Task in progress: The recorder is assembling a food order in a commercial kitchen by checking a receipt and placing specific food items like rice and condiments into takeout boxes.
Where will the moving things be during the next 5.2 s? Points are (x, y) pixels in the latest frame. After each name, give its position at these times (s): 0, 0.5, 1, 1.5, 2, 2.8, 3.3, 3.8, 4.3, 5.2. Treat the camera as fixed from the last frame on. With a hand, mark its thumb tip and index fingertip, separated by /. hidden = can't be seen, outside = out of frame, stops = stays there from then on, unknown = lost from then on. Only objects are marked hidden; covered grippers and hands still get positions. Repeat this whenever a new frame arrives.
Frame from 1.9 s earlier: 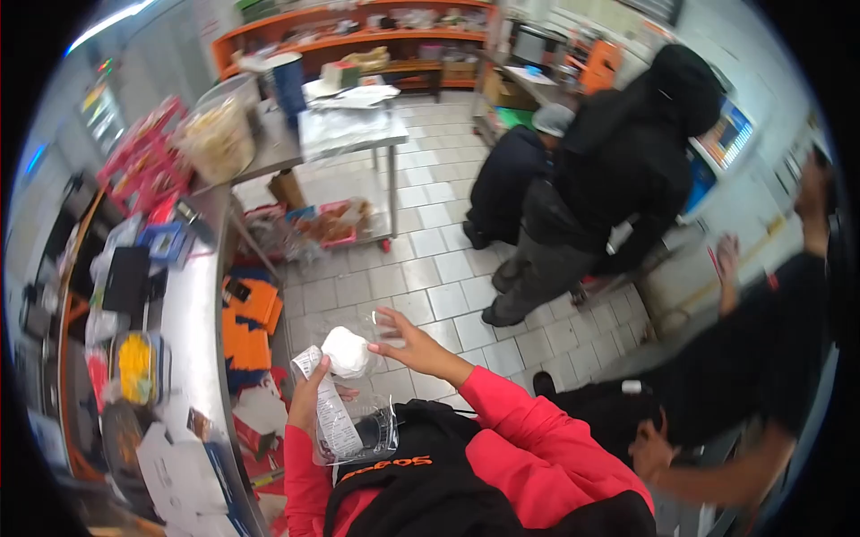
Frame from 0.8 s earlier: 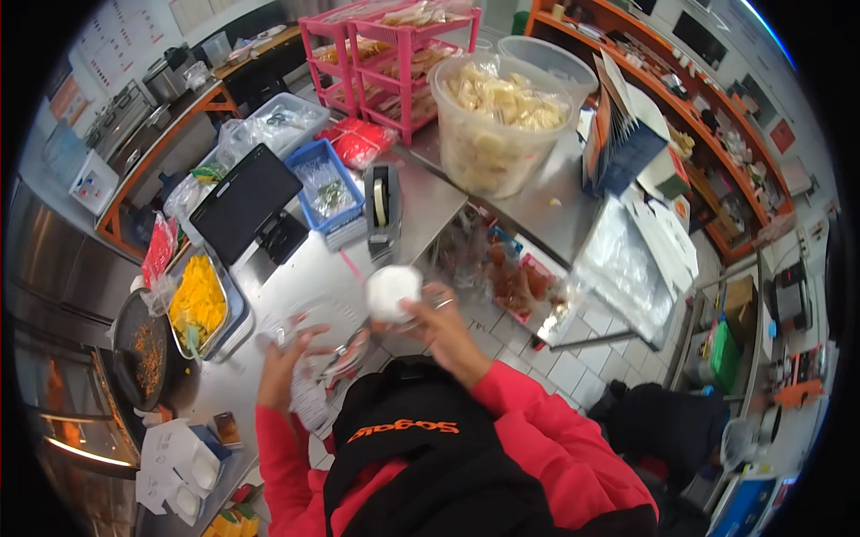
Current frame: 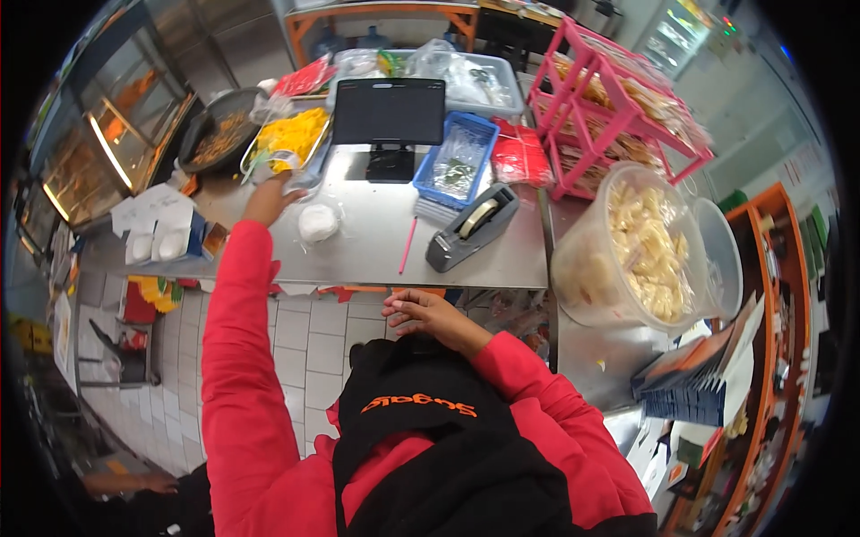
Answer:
long white paper receipt: (275, 162) (279, 222) (297, 215) (304, 243) (306, 252) (274, 213) (267, 217) (261, 226) (275, 223) hidden
clear plastic clamshell with rice: (317, 223) (321, 220) (334, 224) (346, 219) (342, 222) (302, 176) (296, 181) (295, 194) (314, 208) hidden
strip of clear tape: hidden hidden hidden hidden hidden (304, 216) (324, 221) (341, 237) (351, 242) hidden
left hand: (305, 192)/(291, 175) (314, 232)/(296, 226) (327, 229)/(305, 218) (325, 221)/(328, 223) (329, 219)/(329, 224) (274, 175)/(306, 175) (271, 179)/(295, 174) (272, 191)/(298, 191) (290, 215)/(307, 190) (433, 262)/(456, 276)
right hand: (396, 303)/(387, 304) (466, 251)/(472, 246) (461, 261)/(463, 261) (455, 297)/(455, 299) (357, 239)/(405, 209) (302, 218)/(306, 225) (311, 227)/(316, 235) (321, 242)/(323, 253) (327, 257)/(335, 248) (402, 379)/(404, 371)

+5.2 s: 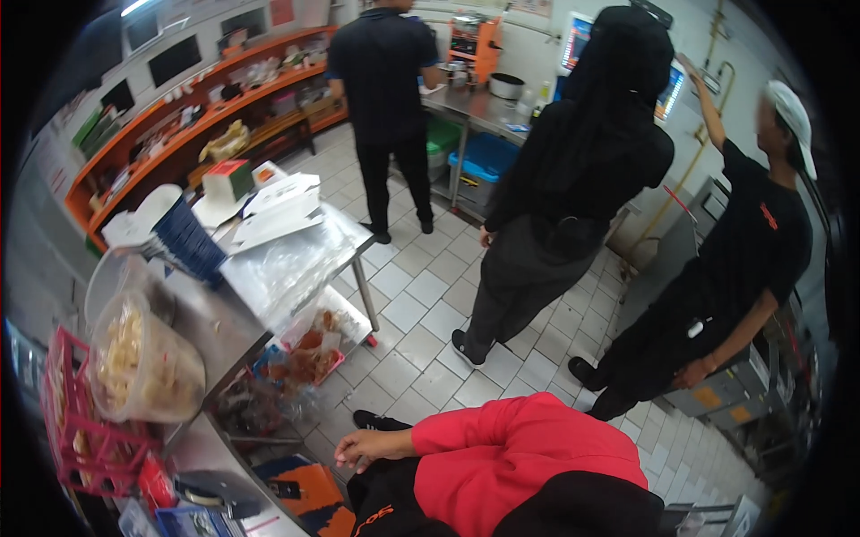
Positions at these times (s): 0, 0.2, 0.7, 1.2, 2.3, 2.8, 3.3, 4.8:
long white paper receipt: hidden hidden (350, 394) (413, 356) (329, 268) (327, 250) (372, 228) (451, 255)
left hand: (245, 503)/(248, 480) (247, 479)/(246, 454) (339, 377)/(318, 341) (372, 336)/(347, 308) (260, 244)/(242, 236) (246, 239)/(237, 238) (333, 205)/(329, 197) (450, 237)/(464, 236)
right hand: (340, 457)/(338, 459) (358, 430)/(355, 434) (411, 395)/(391, 381) (455, 368)/(445, 372) (385, 259)/(392, 272) (386, 239)/(394, 254) (431, 247)/(434, 265) (502, 309)/(515, 326)

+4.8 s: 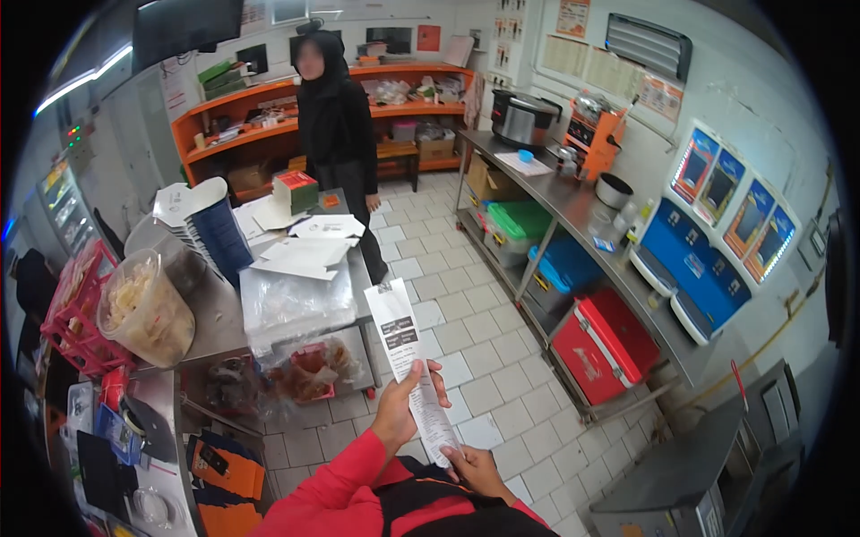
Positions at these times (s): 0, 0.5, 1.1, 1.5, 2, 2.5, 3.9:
long white paper receipt: (414, 376) (434, 358) (327, 407) (277, 438) (121, 528) hidden hidden
left hand: (411, 362)/(432, 365) (388, 288)/(409, 291) (279, 371)/(297, 367) (231, 419)/(250, 406) unknown
right hand: (445, 450)/(451, 471) (486, 419)/(491, 437) (407, 450)/(416, 463) (356, 480)/(378, 496) (236, 520)/(260, 523) outside (184, 503)/(158, 508)

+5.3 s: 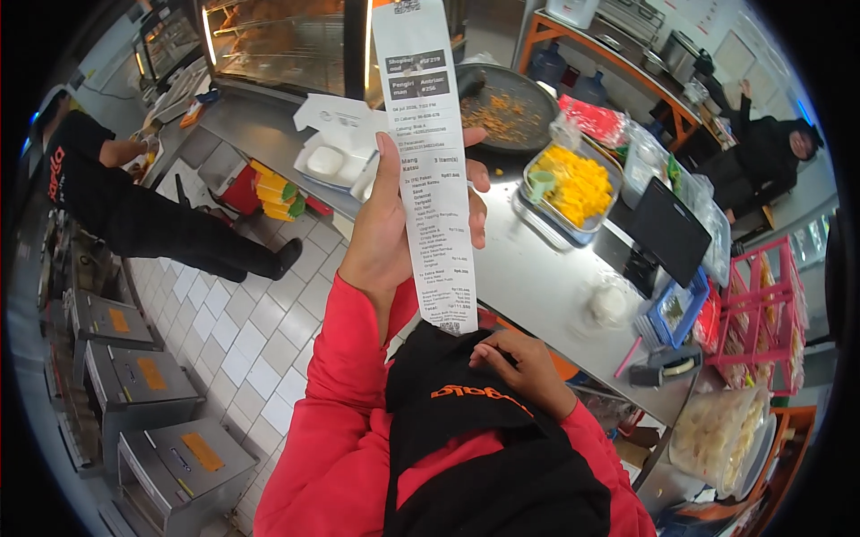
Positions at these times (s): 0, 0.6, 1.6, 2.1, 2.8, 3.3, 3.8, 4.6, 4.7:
long white paper receipt: (433, 172) (387, 110) (387, 113) (378, 112) (384, 108) (367, 111) (502, 180) (521, 203) (522, 204)
light green plastic scoop: (540, 183) (540, 183) (540, 183) (540, 183) (540, 183) (543, 180) (578, 178) (546, 190) (546, 190)
left hand: (367, 133)/(476, 135) (334, 76)/(441, 88) (338, 80)/(439, 96) (329, 82)/(427, 96) (340, 78)/(432, 94) (336, 99)/(410, 113) (502, 179)/(520, 192) (520, 181)/(534, 196) (520, 181)/(533, 197)
right hand: (483, 350)/(482, 353) (432, 295)/(431, 300) (423, 296)/(423, 299) (417, 297)/(420, 299) (418, 294)/(422, 294) (545, 195)/(551, 200) (580, 200)/(581, 198) (557, 207)/(556, 208) (556, 207)/(555, 208)

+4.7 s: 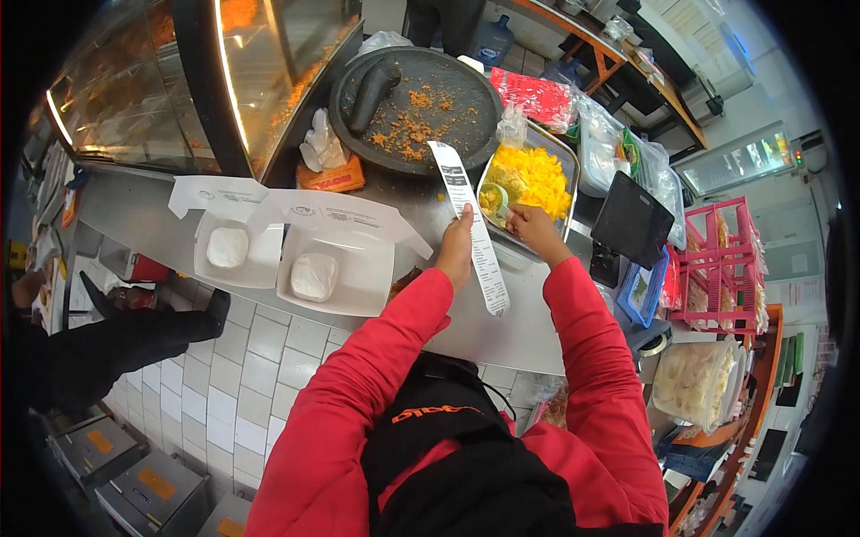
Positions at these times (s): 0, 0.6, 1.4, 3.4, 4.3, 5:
long white paper receipt: (473, 228) (470, 230) (507, 236) (521, 254) (478, 231) (474, 229)
light green plastic scoop: (494, 199) (500, 184) hidden (503, 171) (500, 192) (497, 195)
left hand: (467, 204)/(483, 214) (463, 206)/(475, 209) (512, 254)/(523, 254) (501, 304)/(521, 303) (472, 209)/(487, 216) (478, 214)/(490, 222)
right hand: (509, 217)/(506, 215) (511, 210)/(511, 206) (528, 210)/(518, 210) (513, 208)/(509, 203) (512, 215)/(513, 218) (512, 206)/(506, 210)

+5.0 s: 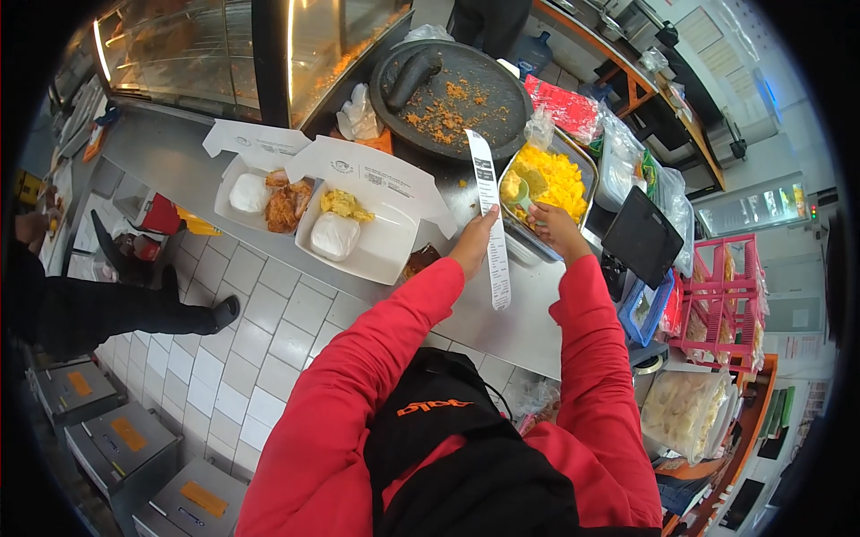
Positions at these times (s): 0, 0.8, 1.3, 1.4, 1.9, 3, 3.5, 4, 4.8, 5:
long white paper receipt: (492, 219) (229, 279) (229, 334) (224, 327) (393, 252) (709, 351) (709, 344) (713, 328) (717, 342) (716, 337)
light green plastic scoop: (517, 192) (301, 178) (251, 145) (261, 128) (540, 207) stops
left hand: (498, 205)/(507, 215) (230, 270)/(249, 257) (226, 321)/(241, 308) (220, 317)/(238, 302) (305, 229)/(423, 198) (722, 306)/(725, 342) (726, 307)/(721, 337) (724, 300)/(720, 324) (729, 314)/(724, 337) (728, 308)/(723, 332)
right hand: (531, 206)/(524, 210) (336, 200)/(328, 205) (288, 174)/(282, 150) (299, 159)/(296, 138) (551, 221)/(551, 212) (720, 430)/(724, 427) (720, 422)/(719, 422) (719, 418)/(715, 419) (714, 421)/(713, 423) (712, 425)/(712, 428)

